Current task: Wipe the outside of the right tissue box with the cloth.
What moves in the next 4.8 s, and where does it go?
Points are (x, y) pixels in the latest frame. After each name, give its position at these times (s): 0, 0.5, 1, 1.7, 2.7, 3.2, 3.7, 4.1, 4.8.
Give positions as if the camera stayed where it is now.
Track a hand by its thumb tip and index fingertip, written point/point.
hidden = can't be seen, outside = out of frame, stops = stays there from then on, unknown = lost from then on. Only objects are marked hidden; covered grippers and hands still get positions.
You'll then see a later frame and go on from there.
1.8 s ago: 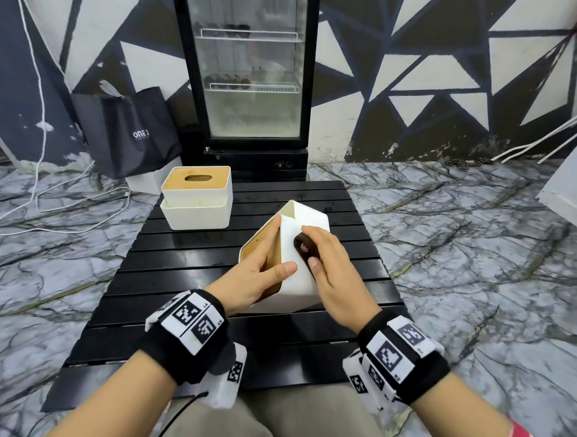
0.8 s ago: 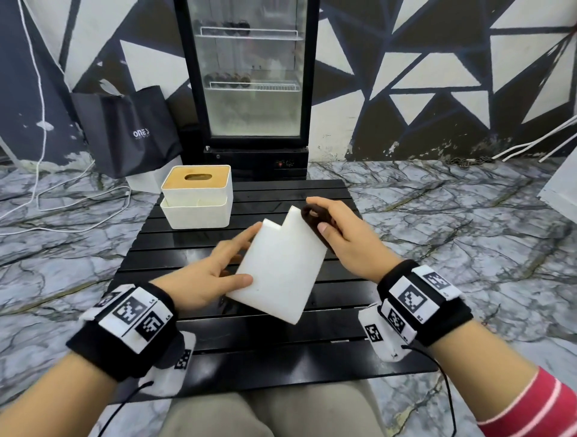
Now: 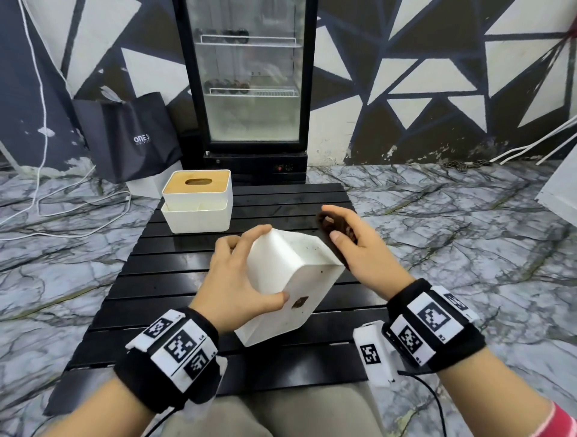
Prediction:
white tissue box with wooden lid: (288, 284) (306, 283) (305, 283) (301, 281) (295, 282) (300, 281) (299, 278) (300, 279) (305, 276)
dark brown cloth: (334, 226) (349, 237) (343, 248) (342, 245) (322, 249) (338, 249) (301, 250) (298, 248) (303, 259)
left hand: (288, 300)/(276, 229) (283, 314)/(267, 251) (293, 289)/(285, 245) (293, 291)/(285, 247) (295, 292)/(285, 246) (298, 292)/(287, 247) (302, 292)/(287, 247) (305, 292)/(289, 247) (312, 291)/(291, 245)
right hand: (335, 233)/(321, 208) (350, 239)/(337, 216) (346, 253)/(335, 229) (344, 248)/(330, 227) (330, 253)/(314, 234) (342, 253)/(327, 232) (312, 256)/(297, 236) (305, 254)/(290, 234) (310, 265)/(291, 247)

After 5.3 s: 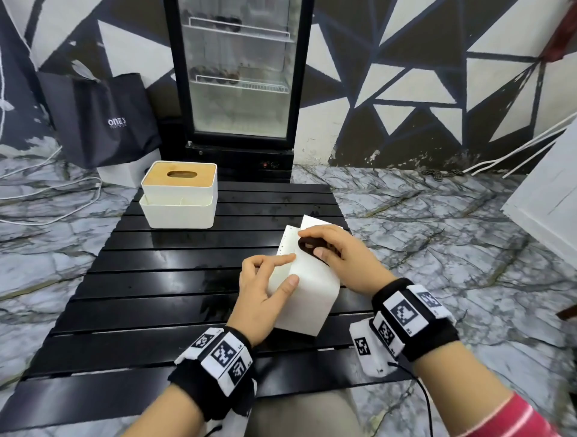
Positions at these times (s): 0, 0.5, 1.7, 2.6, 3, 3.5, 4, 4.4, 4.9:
white tissue box with wooden lid: (307, 278) (306, 284) (310, 283) (315, 282) (320, 278) (289, 265) (280, 262) stops
dark brown cloth: (313, 245) (311, 274) (321, 228) (338, 258) (374, 250) (306, 257) (288, 233) (292, 222) (300, 222)
left hand: (296, 281)/(297, 258) (294, 280)/(300, 254) (300, 280)/(301, 255) (307, 280)/(307, 248) (354, 293)/(330, 241) (296, 257)/(272, 221) (280, 249)/(262, 221) stops
right hand: (318, 251)/(300, 235) (314, 283)/(297, 265) (324, 234)/(311, 217) (339, 259)/(328, 237) (371, 249)/(367, 227) (304, 257)/(307, 232) (291, 244)/(293, 215) (292, 235)/(295, 207) (301, 234)/(306, 209)

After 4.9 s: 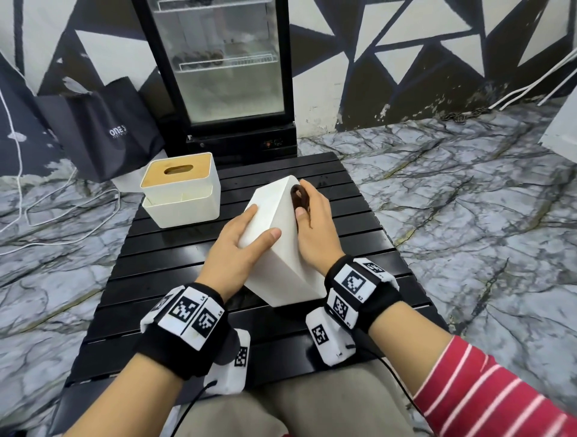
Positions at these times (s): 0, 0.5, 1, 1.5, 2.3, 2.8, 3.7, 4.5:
white tissue box with wooden lid: (280, 243) (282, 242) (285, 244) (286, 244) (283, 243) (283, 243) (296, 263) (288, 267)
dark brown cloth: (299, 197) (304, 201) (312, 230) (300, 230) (289, 232) (309, 211) (323, 211) (288, 228)
left hand: (275, 230)/(256, 200) (279, 230)/(258, 200) (277, 231)/(256, 203) (281, 231)/(257, 202) (281, 230)/(257, 202) (280, 230)/(256, 203) (321, 277)/(292, 218) (312, 286)/(284, 226)
right hand: (302, 210)/(303, 182) (305, 212)/(306, 185) (314, 237)/(316, 210) (302, 241)/(304, 211) (291, 243)/(287, 212) (311, 222)/(309, 196) (322, 219)/(315, 185) (296, 235)/(277, 217)

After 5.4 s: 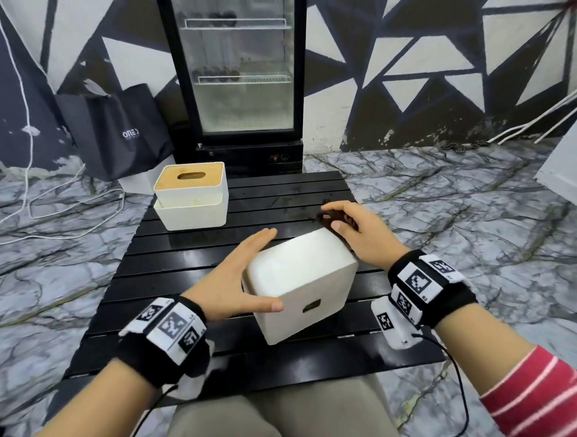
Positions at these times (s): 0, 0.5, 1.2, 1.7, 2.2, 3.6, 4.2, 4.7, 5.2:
white tissue box with wooden lid: (301, 283) (284, 282) (286, 273) (289, 266) (289, 265) (287, 262) stops
dark brown cloth: (334, 219) (331, 265) (317, 255) (318, 236) (319, 238) (318, 267) (313, 264) (311, 271) (310, 273)
left hand: (280, 312)/(277, 232) (253, 243)/(236, 223) (306, 265)/(283, 238) (303, 256)/(284, 228) (302, 257)/(284, 226) (303, 252)/(282, 231) (302, 254)/(289, 234) stops
right hand: (336, 223)/(322, 209) (328, 269)/(315, 250) (314, 261)/(305, 236) (316, 244)/(307, 221) (314, 247)/(309, 224) (312, 275)/(304, 247) (308, 272)/(298, 246) (305, 278)/(299, 247) (301, 274)/(300, 249)

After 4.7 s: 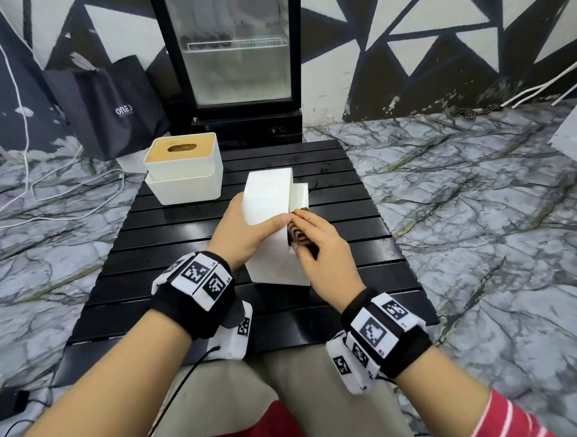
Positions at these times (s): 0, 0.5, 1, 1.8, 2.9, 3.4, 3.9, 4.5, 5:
white tissue box with wooden lid: (275, 227) (275, 228) (274, 226) (278, 226) (270, 227) (263, 231) (256, 240) (253, 258) (262, 260)
dark brown cloth: (299, 235) (297, 236) (298, 237) (306, 235) (350, 275) stops
left hand: (290, 219)/(276, 201) (293, 218)/(277, 199) (293, 214)/(278, 196) (296, 216)/(279, 196) (248, 196)/(256, 185) (238, 196)/(225, 212) (236, 238)/(208, 191) (217, 283)/(209, 232) (231, 295)/(222, 259)
right hand: (296, 244)/(289, 213) (291, 239)/(290, 214) (293, 244)/(288, 214) (310, 246)/(300, 217) (267, 240)/(261, 214) (281, 218)/(286, 199) (282, 239)/(302, 190) (293, 280)/(297, 233) (304, 296)/(302, 259)

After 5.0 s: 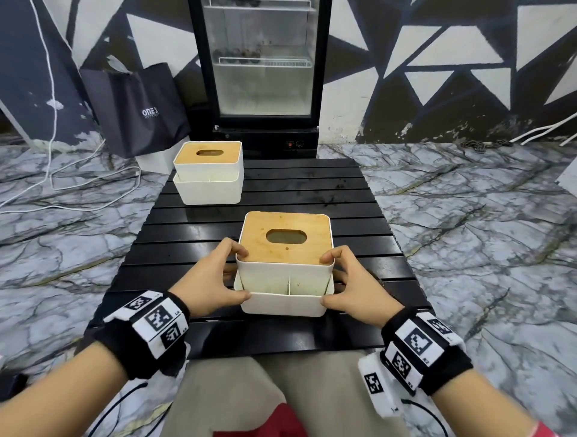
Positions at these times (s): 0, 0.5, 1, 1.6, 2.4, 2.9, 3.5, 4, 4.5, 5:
white tissue box with wooden lid: (285, 263) (286, 263) (287, 263) (287, 262) (288, 261) (289, 262) (289, 256) (272, 253) stops
dark brown cloth: (370, 284) (370, 284) (359, 285) (361, 238) (313, 226) (307, 249) (314, 218) (307, 258) (282, 253) (294, 215)
left hand: (252, 293)/(248, 259) (265, 272)/(254, 235) (290, 253)/(252, 218) (282, 245)/(252, 214) (274, 231)/(246, 209) (277, 233)/(248, 209) (291, 252)/(262, 212) (250, 225)/(233, 204) (271, 233)/(254, 208) (270, 233)/(253, 207)
right hand: (321, 301)/(323, 266) (349, 267)/(345, 245) (351, 303)/(334, 271) (351, 258)/(339, 227) (314, 234)/(302, 220) (314, 257)/(297, 241) (315, 228)/(303, 212) (306, 265)/(290, 246) (289, 267)/(273, 250) (298, 224)/(287, 210)

